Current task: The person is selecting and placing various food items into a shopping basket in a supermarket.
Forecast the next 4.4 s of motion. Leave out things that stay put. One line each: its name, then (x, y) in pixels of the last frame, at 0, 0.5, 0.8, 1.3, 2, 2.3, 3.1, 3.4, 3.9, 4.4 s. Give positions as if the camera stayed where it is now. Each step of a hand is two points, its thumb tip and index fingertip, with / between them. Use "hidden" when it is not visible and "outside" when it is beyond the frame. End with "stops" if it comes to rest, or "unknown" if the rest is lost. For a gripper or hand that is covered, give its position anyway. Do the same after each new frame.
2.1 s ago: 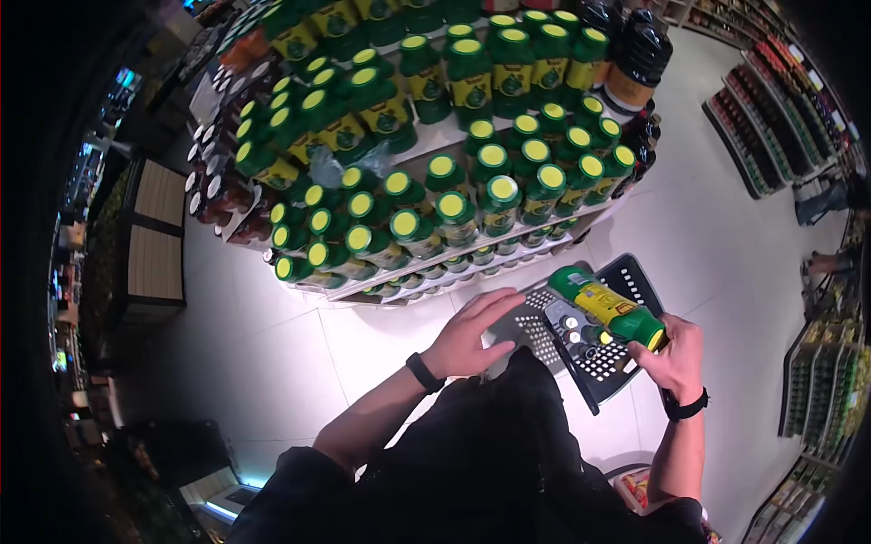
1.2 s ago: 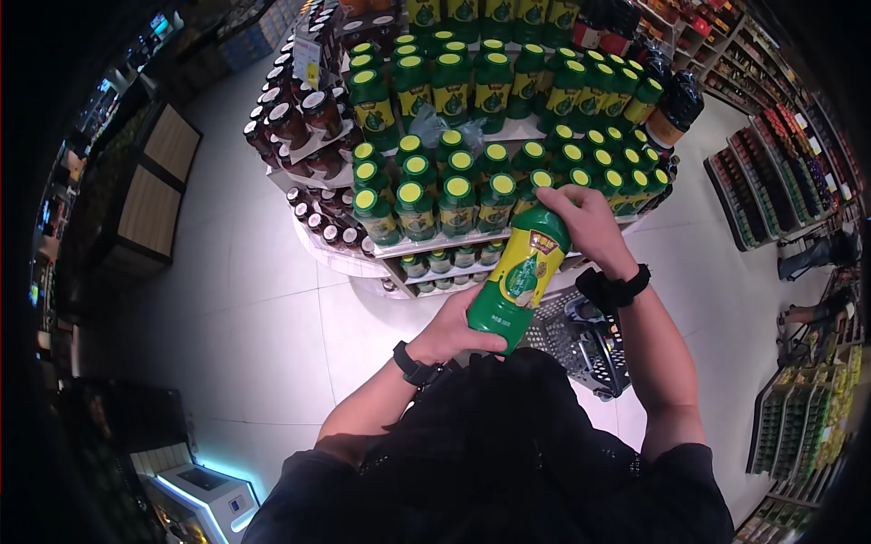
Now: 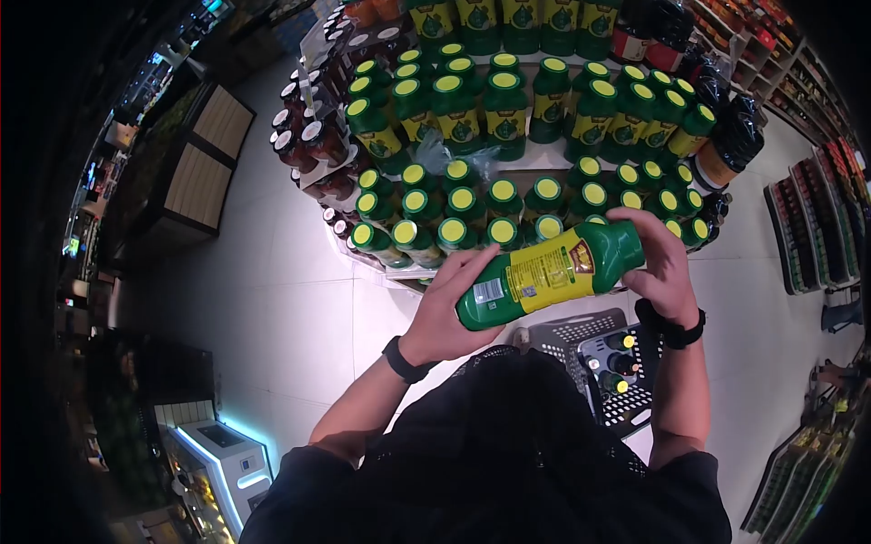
green bottle with yellow label: (550, 275) (566, 262) (568, 234) (539, 111) (535, 120) (536, 119) (555, 138) (555, 138) (555, 138) hidden
left hand: (503, 322)/(497, 247) (512, 318)/(514, 235) (514, 311)/(521, 248) (399, 336)/(396, 323) (416, 415)/(419, 412) (411, 403)/(413, 399) (406, 407)/(411, 406) (408, 406)/(413, 406) (404, 452)/(407, 450) (389, 487)/(394, 484)
right hand: (627, 279)/(615, 218) (643, 273)/(631, 214) (628, 195)/(619, 158) (543, 81)/(561, 64) (539, 93)/(562, 85) (541, 94)/(561, 81) (624, 344)/(640, 339) (586, 437)/(597, 433) (590, 423)/(590, 427) (572, 428)/(576, 435)

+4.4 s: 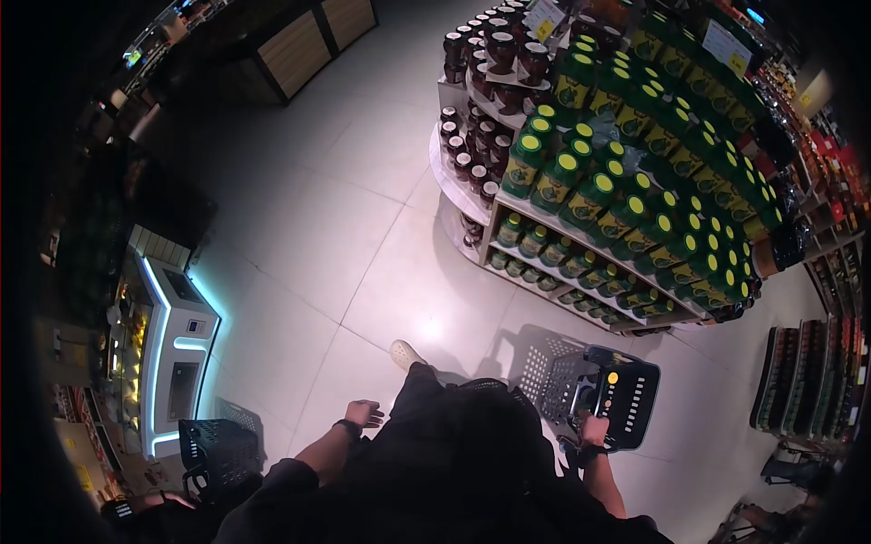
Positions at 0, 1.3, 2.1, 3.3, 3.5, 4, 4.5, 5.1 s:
dark plastic shopping basket: (616, 398) (481, 322) (418, 272) (380, 214) (379, 198) (374, 156) (377, 145) (380, 157)
left hand: (376, 404)/(379, 404) (281, 257)/(285, 262) (290, 173)/(293, 178) (312, 96)/(312, 99) (338, 77)/(337, 81) (369, 54)/(370, 58) (393, 51)/(395, 55) (376, 80)/(386, 87)
right hand: (584, 413)/(584, 421) (429, 331)/(438, 339) (364, 268)/(366, 273) (342, 179)/(339, 183) (345, 154)/(345, 161) (354, 104)/(352, 109) (368, 83)/(363, 88) (365, 139)/(362, 144)

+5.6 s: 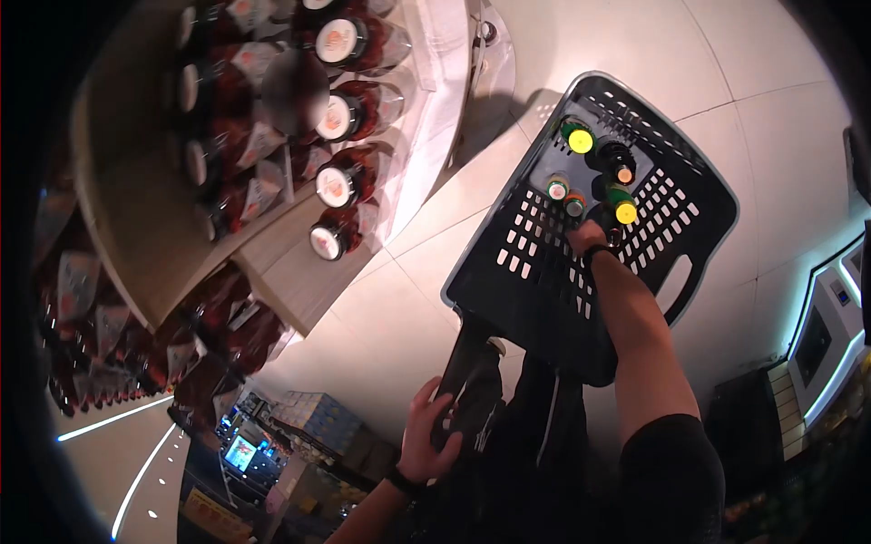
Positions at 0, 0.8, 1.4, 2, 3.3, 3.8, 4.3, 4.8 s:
dark plastic shopping basket: (592, 224) (590, 223) (617, 173) stops
orange chili jar with green lid: (574, 205) (572, 219) (377, 542) outside (219, 542) outside hidden hidden
left hand: (457, 434)/(448, 398) (455, 426)/(457, 393) outside outside/(264, 542) outside/(209, 537) outside (272, 445)/(268, 438) (398, 432)/(397, 427)
right hand: (569, 233)/(579, 232) (567, 224)/(585, 231) outside outside outside unknown

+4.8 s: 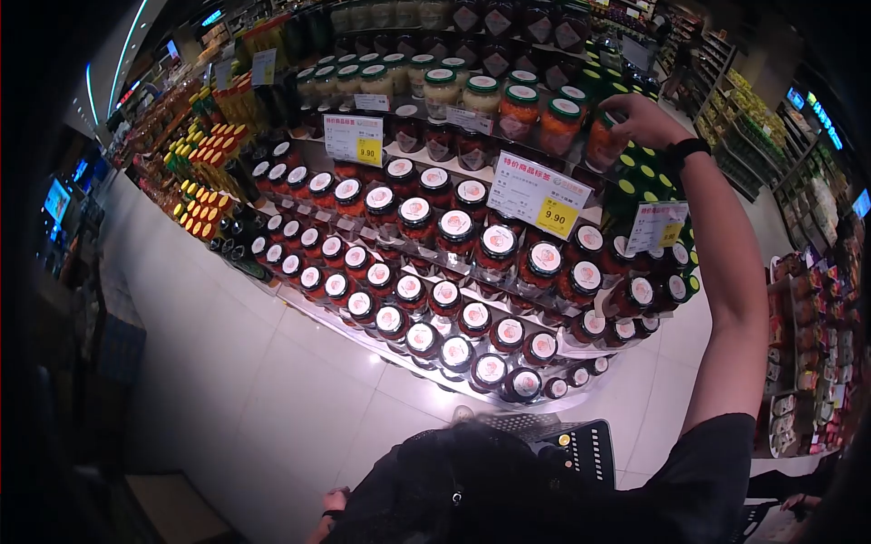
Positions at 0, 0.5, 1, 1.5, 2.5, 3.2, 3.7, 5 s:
dark plastic shopping basket: (572, 453) (572, 453) (572, 453) (572, 453) (563, 465) (517, 476) (470, 480) (445, 473)
pale garlic jar with green lid: hidden hidden hidden hidden hidden hidden (402, 450) (438, 448)
left hand: (342, 487)/(347, 484) (341, 471)/(345, 467) (338, 470)/(342, 466) (331, 471)/(335, 468) (282, 451)/(287, 451) (269, 445)/(272, 444) (266, 389)/(271, 389) (351, 471)/(365, 460)
right hand: (617, 135)/(604, 107) (611, 137)/(600, 113) (606, 137)/(599, 111) (604, 135)/(599, 109) (498, 496)/(517, 495) (435, 490)/(450, 493) (377, 470)/(387, 478) (432, 451)/(433, 459)

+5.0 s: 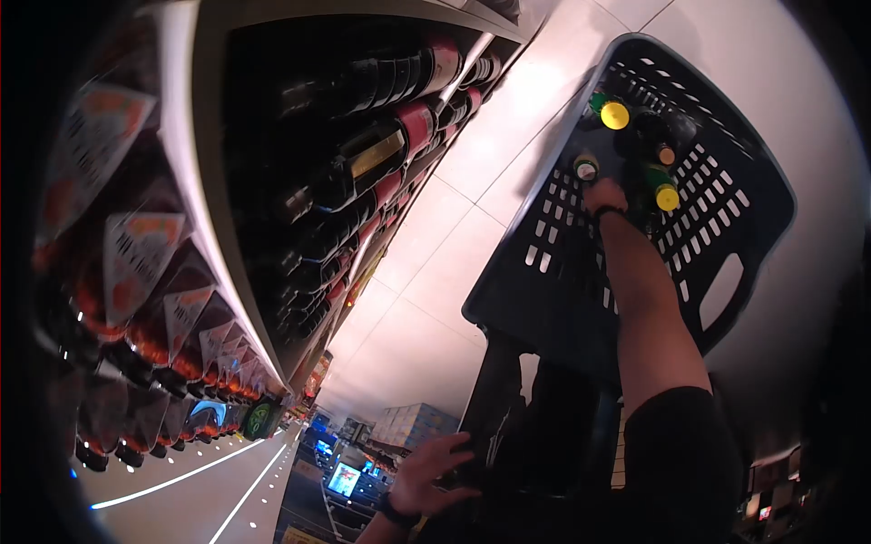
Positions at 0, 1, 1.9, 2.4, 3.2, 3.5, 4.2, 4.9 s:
dark plastic shopping basket: (633, 211) (622, 310) (549, 356) stops
pale garlic jar with green lid: (585, 170) (586, 273) outside (259, 538) (197, 527) (186, 520) (172, 530) hidden
left hand: (474, 489)/(470, 453) (465, 508)/(442, 473) outside outside/(258, 537) (209, 542)/(195, 527) (208, 540)/(181, 523) outside/(171, 520) (338, 456)/(335, 451)
right hand: (586, 185)/(603, 187) (611, 295)/(605, 285) outside outside/(236, 537) outside/(180, 531) outside/(169, 529) outside unknown

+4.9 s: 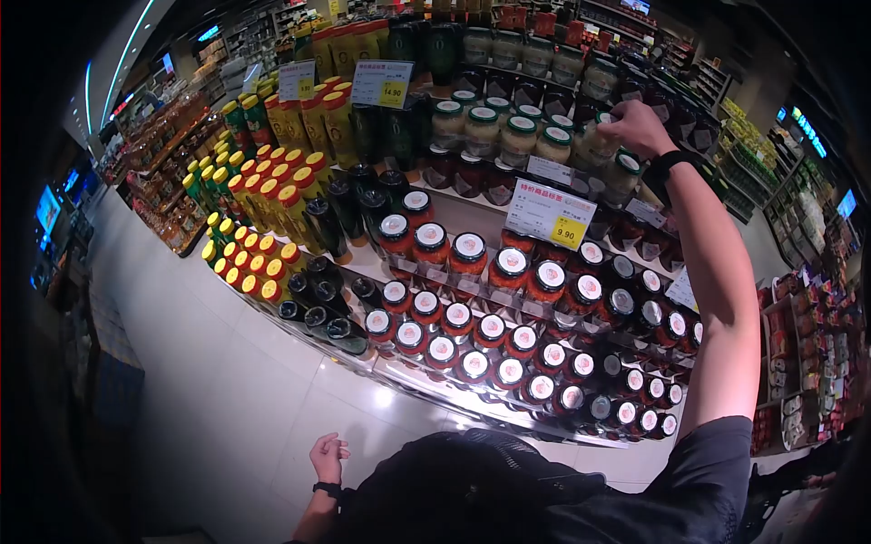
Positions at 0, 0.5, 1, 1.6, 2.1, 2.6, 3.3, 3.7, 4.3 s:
dark plastic shopping basket: (545, 513) (545, 513) (545, 513) (545, 513) (545, 513) (526, 519) (534, 533) (497, 536) (427, 516)
pale garlic jar with green lid: (596, 143) (587, 149) (587, 150) (585, 150) (525, 157) hidden hidden hidden hidden
left hand: (335, 441)/(335, 435) (343, 493)/(346, 492) (345, 483)/(347, 480) (351, 491)/(352, 486) (320, 460)/(324, 460) (316, 467)/(319, 467) (289, 531)/(290, 526) (280, 515)/(282, 511) (234, 439)/(238, 441)
right hand: (603, 128)/(618, 128) (591, 144)/(606, 140) (584, 151)/(602, 144) (584, 145)/(605, 148) (640, 340)/(644, 326) outside outside outside (377, 521)/(383, 524)

